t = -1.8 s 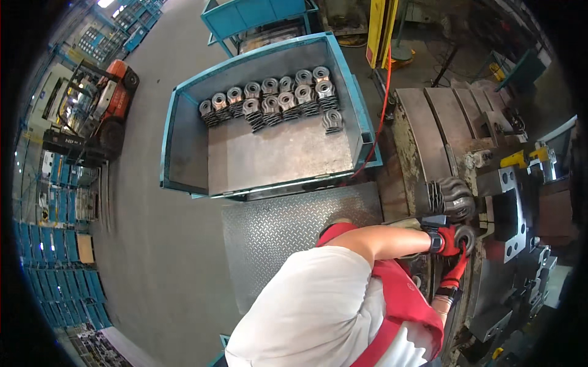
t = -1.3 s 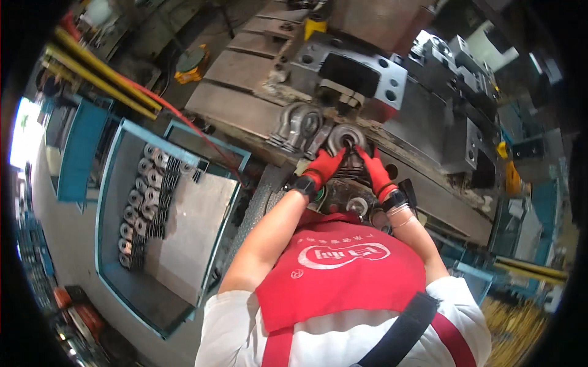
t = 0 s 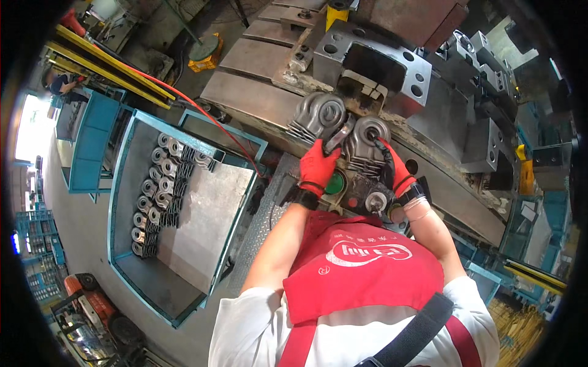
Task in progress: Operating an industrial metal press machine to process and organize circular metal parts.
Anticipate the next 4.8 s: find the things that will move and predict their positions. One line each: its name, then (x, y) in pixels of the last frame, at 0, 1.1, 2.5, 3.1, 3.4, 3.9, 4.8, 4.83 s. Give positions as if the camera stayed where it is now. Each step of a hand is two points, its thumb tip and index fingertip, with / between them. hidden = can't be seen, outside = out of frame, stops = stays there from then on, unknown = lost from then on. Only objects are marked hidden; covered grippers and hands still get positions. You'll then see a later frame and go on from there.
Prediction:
stack of stamped steel ring brackets: (369, 142) (377, 149) (382, 158) (381, 163) (382, 165) (383, 160) (383, 170) (384, 172)
single steel ring bracket: (338, 136) (351, 129) (341, 130) stops
left hand: (341, 149)/(324, 142) (360, 151)/(341, 138) (360, 168)/(364, 150) (366, 169)/(354, 152) (369, 197)/(373, 159) (358, 166)/(368, 169) (376, 210)/(385, 174) (377, 212)/(387, 176)
right hand: (382, 142)/(370, 138) (390, 149)/(377, 146) (394, 165)/(382, 158) (390, 175)/(382, 163) (393, 172)/(383, 161) (393, 162)/(387, 151) (390, 183)/(386, 167) (388, 186)/(387, 168)

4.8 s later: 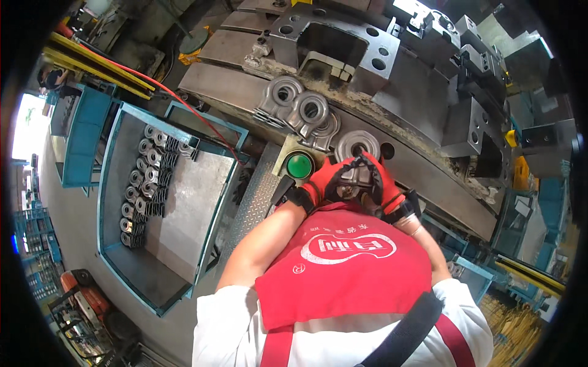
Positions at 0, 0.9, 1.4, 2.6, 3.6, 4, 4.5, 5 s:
stack of stamped steel ring brackets: (356, 156) (269, 217) (175, 294) (155, 236) (145, 222) stops
left hand: (350, 198)/(359, 160) (274, 230)/(253, 208) (192, 289)/(184, 284) (166, 235)/(170, 232) (162, 223)/(157, 224) (162, 221)/(158, 223) (158, 222)/(156, 224) (172, 240)/(173, 242)
right hand: (362, 171)/(361, 152) (301, 203)/(296, 186) (210, 279)/(201, 273) (163, 230)/(165, 224) (161, 218)/(159, 221) (161, 219)/(161, 224) (174, 221)/(176, 223) (208, 230)/(210, 233)

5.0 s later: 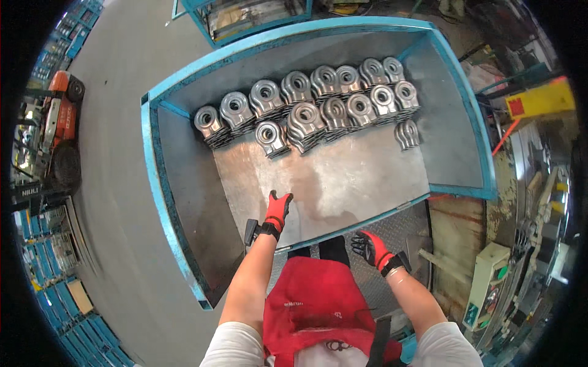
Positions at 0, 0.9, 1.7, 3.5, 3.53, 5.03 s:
left hand: (291, 195)/(275, 191) (399, 250)/(398, 247) (493, 248)/(492, 246) (520, 242)/(512, 226) (521, 241)/(514, 223) (521, 228)/(509, 215)
right hand: (363, 231)/(355, 233) (430, 288)/(423, 282) (499, 276)/(497, 271) (514, 235)/(511, 229) (514, 236)/(512, 229) (524, 240)/(523, 231)

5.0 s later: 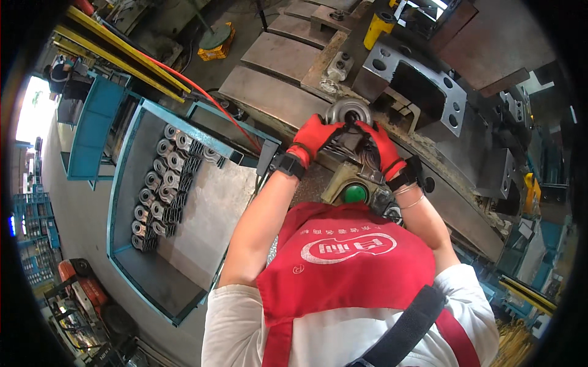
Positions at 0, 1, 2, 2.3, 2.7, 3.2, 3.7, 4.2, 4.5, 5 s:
stack of stamped steel ring brackets: (349, 121) (272, 188) (159, 239) (158, 225) (160, 224) (161, 223) (156, 224) stops
stamped steel ring bracket: (374, 170) (374, 170) (374, 170) (374, 170) (374, 170) (374, 170) (374, 170) (374, 170) (382, 149) (367, 163)
left hand: (342, 124)/(321, 127) (268, 186)/(272, 171) (164, 238)/(170, 235) (163, 224)/(168, 232) (165, 222)/(165, 229) (162, 220)/(167, 229) (182, 243)/(187, 245) (223, 223)/(229, 217) (264, 199)/(267, 192) (317, 184)/(324, 174)
right hand: (363, 130)/(358, 120) (283, 186)/(294, 152) (237, 116)/(234, 83) (239, 118)/(228, 86) (239, 119)/(228, 87) (240, 115)/(228, 85) (207, 156)/(209, 133) (317, 178)/(336, 163) (371, 160)/(408, 144) (379, 183)/(382, 171)

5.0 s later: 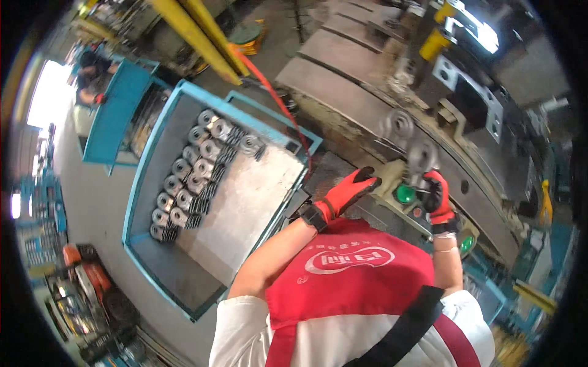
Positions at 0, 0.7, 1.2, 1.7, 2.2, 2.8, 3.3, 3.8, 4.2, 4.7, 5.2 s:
stamped steel ring bracket: (422, 162) (409, 128) (396, 121) (402, 121) (394, 124) (387, 131) (317, 172) (222, 174) (229, 150) (225, 136) (227, 138)
short stack of steel ring brackets: (396, 129) (400, 126) (393, 127) (400, 126) (395, 128) (388, 135) (322, 174) (229, 175) (233, 152) (228, 137) (229, 140)
left hand: (371, 180)/(373, 172) (394, 138)/(382, 120) (389, 134)/(374, 117) (396, 134)/(377, 114) (403, 130)/(372, 122) (390, 129)/(363, 130) (330, 161)/(337, 158) (252, 179)/(258, 177) (256, 158)/(256, 161) (257, 145)/(248, 159) (257, 142)/(256, 162)
right hand: (421, 183)/(424, 173) (401, 132)/(418, 123) (394, 125)/(412, 113) (400, 129)/(419, 121) (401, 127)/(402, 121) (398, 132)/(407, 123) (345, 152)/(348, 137) (266, 137)/(266, 108) (271, 139)/(272, 113) stops

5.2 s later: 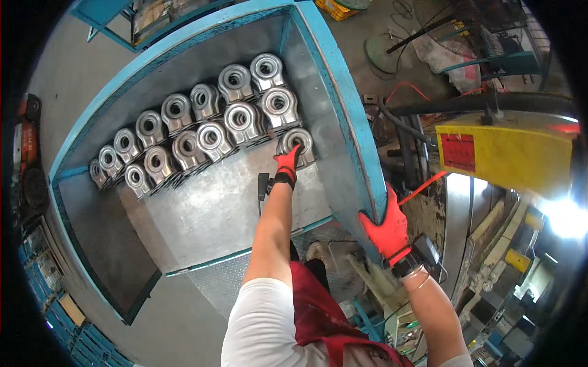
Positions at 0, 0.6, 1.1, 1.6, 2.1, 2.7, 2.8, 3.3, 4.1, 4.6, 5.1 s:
stamped steel ring bracket: (297, 147) (352, 209) hidden hidden hidden hidden hidden hidden hidden hidden hidden
short stack of steel ring brackets: (298, 150) (352, 212) hidden hidden hidden hidden hidden hidden hidden hidden hidden
left hand: (300, 143)/(274, 155) (244, 243)/(248, 237) (310, 260)/(316, 252) (334, 315)/(330, 308) (349, 322)/(346, 316) (350, 353)/(355, 345) (355, 359)/(361, 352) (326, 365)/(323, 360) (313, 365)/(304, 365) (311, 364)/(305, 366) (307, 365)/(302, 364)
right hand: (363, 215)/(389, 183) (343, 271)/(367, 253) (303, 353)/(299, 349) (255, 344)/(248, 338) (294, 366)/(291, 361) outside/(272, 365) outside outside/(289, 365) (308, 366)/outside stops

